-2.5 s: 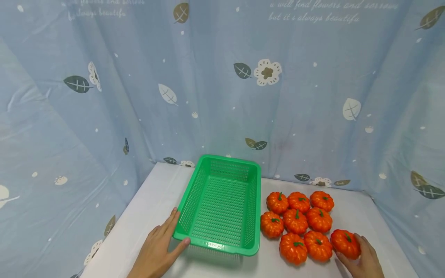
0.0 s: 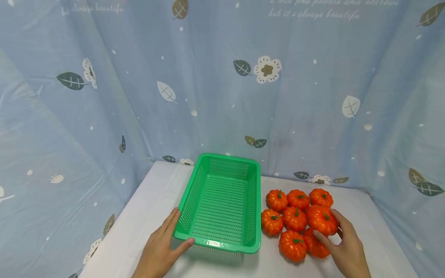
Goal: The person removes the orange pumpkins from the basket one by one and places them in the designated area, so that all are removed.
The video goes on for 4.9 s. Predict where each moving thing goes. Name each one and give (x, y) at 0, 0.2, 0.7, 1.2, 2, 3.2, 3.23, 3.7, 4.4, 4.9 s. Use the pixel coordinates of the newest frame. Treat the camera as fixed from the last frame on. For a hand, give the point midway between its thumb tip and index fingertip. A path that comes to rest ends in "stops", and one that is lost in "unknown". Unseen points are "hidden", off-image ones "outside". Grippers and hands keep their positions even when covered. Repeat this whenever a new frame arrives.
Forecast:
small orange pumpkin: (322, 220) (313, 220) (292, 219) (280, 215) (250, 207) (227, 186) (226, 187) (217, 189) (206, 204) (199, 217)
right hand: (324, 222) (313, 219) (292, 220) (280, 217) (248, 209) (224, 187) (223, 188) (213, 191) (201, 206) (194, 219)

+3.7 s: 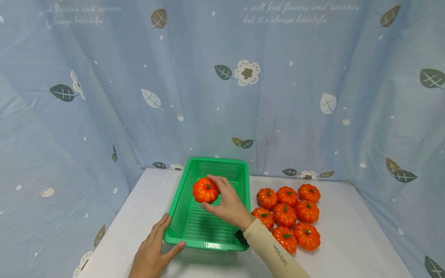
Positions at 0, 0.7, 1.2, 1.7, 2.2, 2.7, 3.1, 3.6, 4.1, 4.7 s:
small orange pumpkin: (205, 191) (195, 206) (190, 220) (191, 228) stops
right hand: (201, 192) (191, 208) (185, 222) (186, 232) (187, 231) (188, 231) (192, 229) (197, 226) (203, 219) (249, 206)

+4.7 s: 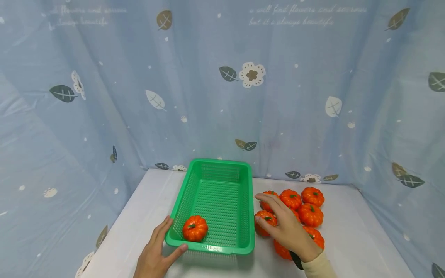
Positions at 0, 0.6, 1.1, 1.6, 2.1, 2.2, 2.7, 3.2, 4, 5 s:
small orange pumpkin: (315, 239) (315, 239) (315, 239) (315, 239) (310, 238) (310, 238) (312, 238) (310, 234) (293, 220) (259, 224)
right hand: (253, 210) (290, 215) (309, 224) (312, 234) (307, 239) (307, 239) (309, 239) (309, 233) (298, 218) (259, 225)

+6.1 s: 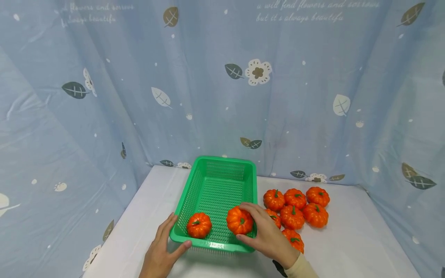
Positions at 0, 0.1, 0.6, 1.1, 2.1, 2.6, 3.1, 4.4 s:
small orange pumpkin: (240, 221) (239, 220) (232, 224) (230, 229) stops
right hand: (235, 223) (234, 223) (226, 228) (225, 232) (225, 233) (224, 231) (231, 223) (284, 240)

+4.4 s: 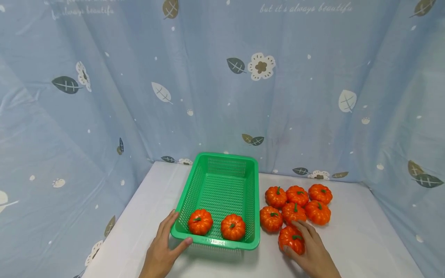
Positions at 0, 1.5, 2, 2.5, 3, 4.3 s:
small orange pumpkin: (291, 241) (291, 241) (291, 235) (289, 233) (287, 227) (257, 219)
right hand: (285, 238) (286, 243) (286, 236) (285, 235) (285, 229) (254, 224)

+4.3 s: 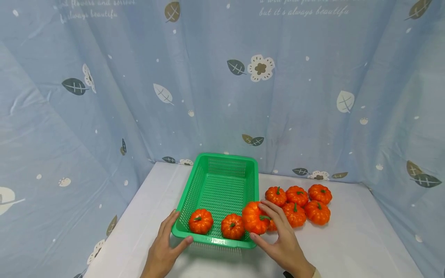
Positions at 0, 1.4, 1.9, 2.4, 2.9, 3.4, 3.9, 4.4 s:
small orange pumpkin: (257, 218) (222, 181) (211, 180) (210, 186) (204, 191) (202, 195) (202, 198) (203, 200)
right hand: (254, 223) (220, 182) (206, 181) (203, 188) (198, 193) (196, 197) stops

